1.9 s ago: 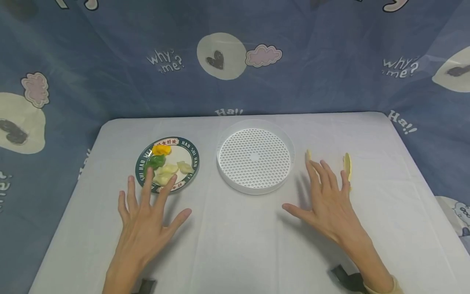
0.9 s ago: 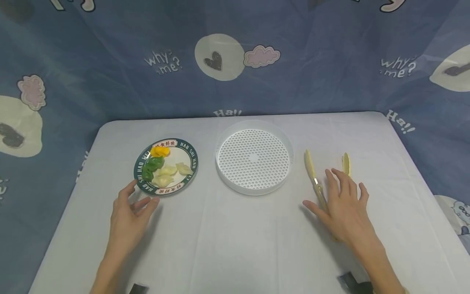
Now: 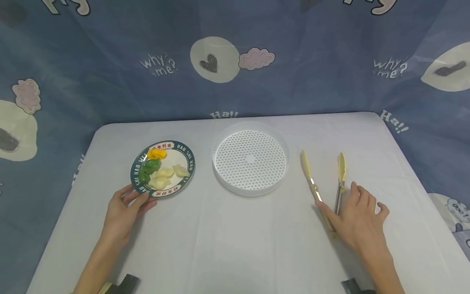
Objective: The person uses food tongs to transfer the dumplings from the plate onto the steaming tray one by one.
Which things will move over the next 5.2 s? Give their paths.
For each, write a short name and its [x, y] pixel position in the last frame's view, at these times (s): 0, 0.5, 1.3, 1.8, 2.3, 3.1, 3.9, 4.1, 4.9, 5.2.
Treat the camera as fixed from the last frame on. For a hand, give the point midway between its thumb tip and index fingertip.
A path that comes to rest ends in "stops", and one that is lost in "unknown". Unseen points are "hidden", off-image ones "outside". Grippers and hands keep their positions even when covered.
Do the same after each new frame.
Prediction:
metal tongs with yellow tips: [316, 192] [316, 192] [319, 190] [329, 190] [335, 186] [280, 190] [237, 193] [230, 192] [209, 190] [205, 187]
right hand: [328, 192] [321, 203] [325, 201] [332, 196] [334, 194] [283, 185] [241, 187] [231, 183] [209, 184] [206, 182]

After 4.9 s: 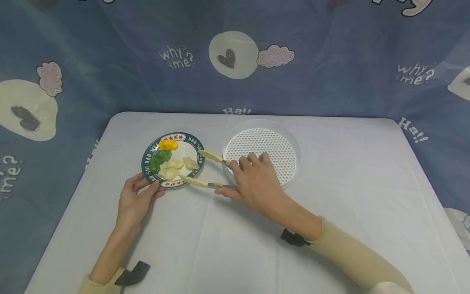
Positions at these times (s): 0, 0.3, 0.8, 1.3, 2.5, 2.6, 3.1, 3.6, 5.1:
metal tongs with yellow tips: [219, 185] [215, 182] [214, 179] [213, 178] [232, 167] [234, 166] [247, 164] [256, 161] [207, 185]
white dumpling: [191, 163] [191, 163] [191, 163] [190, 164] [206, 152] [209, 150] [220, 145] [233, 143] [230, 152]
right hand: [219, 179] [216, 177] [213, 175] [212, 175] [230, 168] [233, 168] [245, 164] [254, 161] [208, 182]

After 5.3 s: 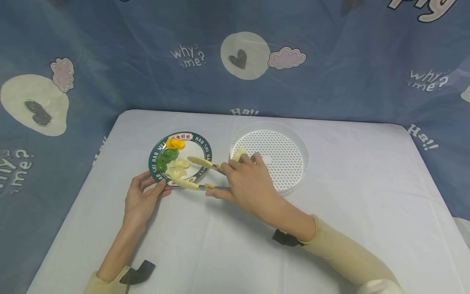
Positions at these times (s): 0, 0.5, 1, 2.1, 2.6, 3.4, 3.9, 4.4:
metal tongs with yellow tips: [210, 187] [201, 188] [201, 185] [197, 184] [202, 184] [231, 171] [257, 158] [270, 154]
white dumpling: [175, 173] [175, 173] [175, 173] [171, 175] [174, 173] [202, 157] [228, 140] [243, 135]
right hand: [211, 184] [201, 186] [200, 184] [196, 184] [200, 183] [230, 173] [255, 161] [268, 157]

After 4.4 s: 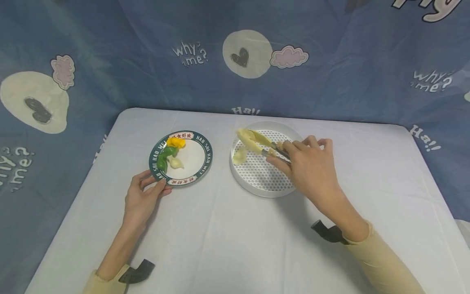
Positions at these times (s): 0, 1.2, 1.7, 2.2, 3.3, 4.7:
metal tongs with yellow tips: [272, 154] [270, 159] [249, 162] [233, 167] [199, 173] [202, 173]
white dumpling: [245, 135] [257, 137] stops
right hand: [269, 157] [268, 159] [248, 160] [232, 165] [199, 172] [199, 172]

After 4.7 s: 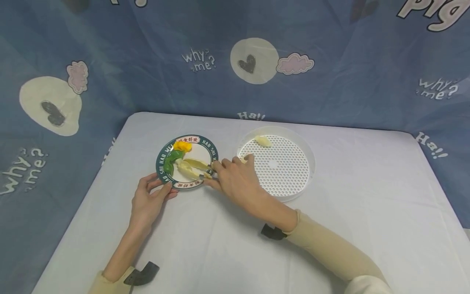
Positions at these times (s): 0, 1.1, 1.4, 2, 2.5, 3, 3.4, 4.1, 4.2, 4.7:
metal tongs with yellow tips: [208, 176] [239, 168] [248, 169] [276, 158] [279, 156] [270, 161] [263, 161] [242, 165] [239, 166] [220, 173]
white dumpling: [184, 166] [213, 151] [222, 150] [250, 138] [254, 137] [257, 146] stops
right hand: [205, 175] [236, 171] [245, 171] [272, 160] [276, 158] [273, 162] [264, 161] [244, 165] [241, 165] [220, 169]

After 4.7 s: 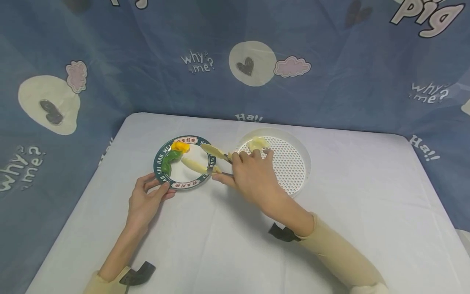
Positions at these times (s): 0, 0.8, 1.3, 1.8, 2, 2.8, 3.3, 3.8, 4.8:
metal tongs with yellow tips: [217, 173] [190, 182] [185, 180] [186, 179] [186, 179] [189, 177] [194, 178] [204, 180] [250, 162]
green dumpling: [166, 167] [166, 167] [166, 167] [166, 167] [166, 167] [167, 165] [171, 166] [179, 167] [226, 144]
right hand: [218, 169] [192, 179] [186, 179] [185, 177] [187, 178] [188, 177] [192, 177] [201, 179] [248, 165]

